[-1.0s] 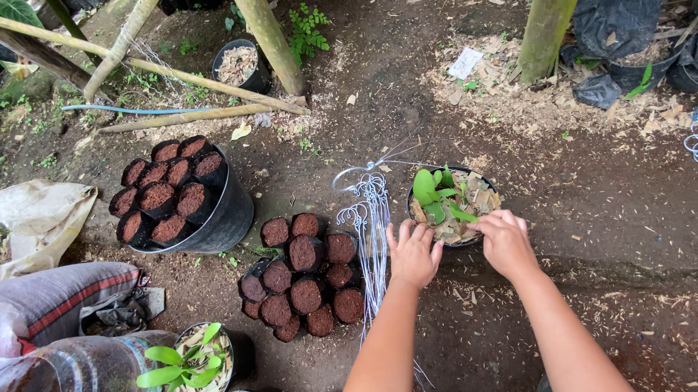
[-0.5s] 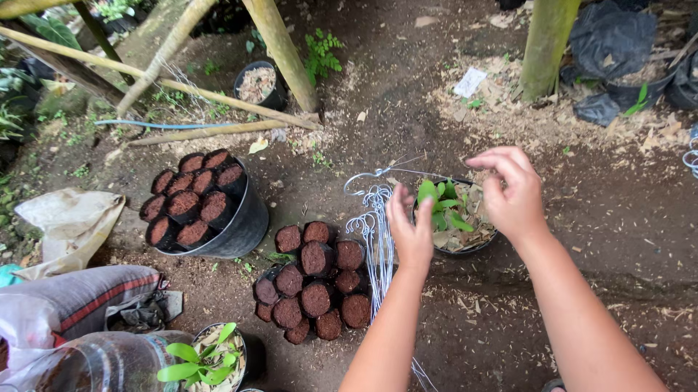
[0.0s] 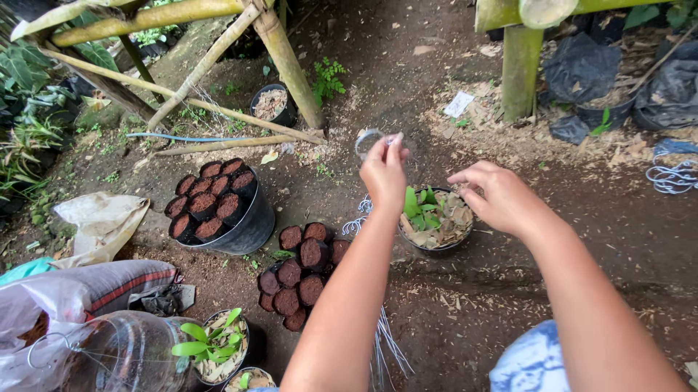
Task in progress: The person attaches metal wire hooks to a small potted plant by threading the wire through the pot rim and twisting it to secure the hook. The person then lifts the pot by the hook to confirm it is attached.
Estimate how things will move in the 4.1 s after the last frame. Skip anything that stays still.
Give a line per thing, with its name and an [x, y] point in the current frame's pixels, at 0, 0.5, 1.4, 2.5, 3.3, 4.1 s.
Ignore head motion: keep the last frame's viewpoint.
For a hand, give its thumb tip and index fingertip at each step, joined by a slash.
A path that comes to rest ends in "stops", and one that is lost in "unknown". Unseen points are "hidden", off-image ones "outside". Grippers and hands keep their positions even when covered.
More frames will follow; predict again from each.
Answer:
small potted plant with wire hanger hook: [436, 219] [367, 231] [339, 297] [338, 295] [416, 271] [401, 282]
left hand: [398, 139]/[398, 137] [347, 44]/[346, 42] [302, 168]/[304, 158] [336, 179]/[330, 169] [426, 168]/[414, 162] [415, 168]/[416, 159]
right hand: [464, 193]/[452, 182] [410, 189]/[411, 169] [375, 235]/[371, 230] [383, 242]/[377, 246] [419, 179]/[419, 184] [422, 209]/[418, 197]

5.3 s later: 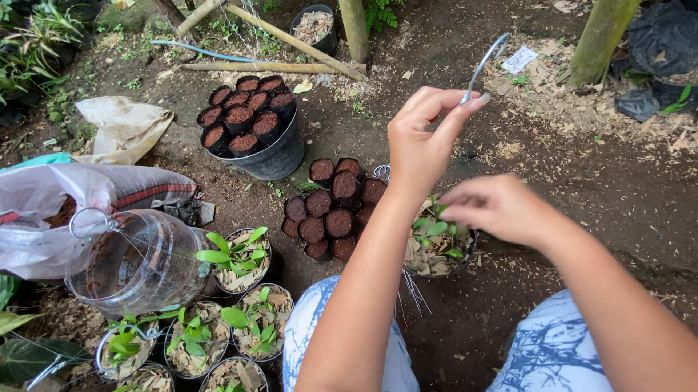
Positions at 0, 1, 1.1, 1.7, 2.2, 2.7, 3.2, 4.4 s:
small potted plant with wire hanger hook: [438, 238] [418, 206] [405, 198] [304, 196] [226, 387] outside outside outside
left hand: [474, 106]/[472, 97] [352, 189]/[343, 181] [335, 200]/[333, 197] [286, 225]/[285, 214] outside outside outside outside
right hand: [452, 214]/[448, 205] [414, 10]/[410, 22] outside/[390, 0] [259, 16]/[262, 35] [12, 273]/[46, 282] outside outside outside

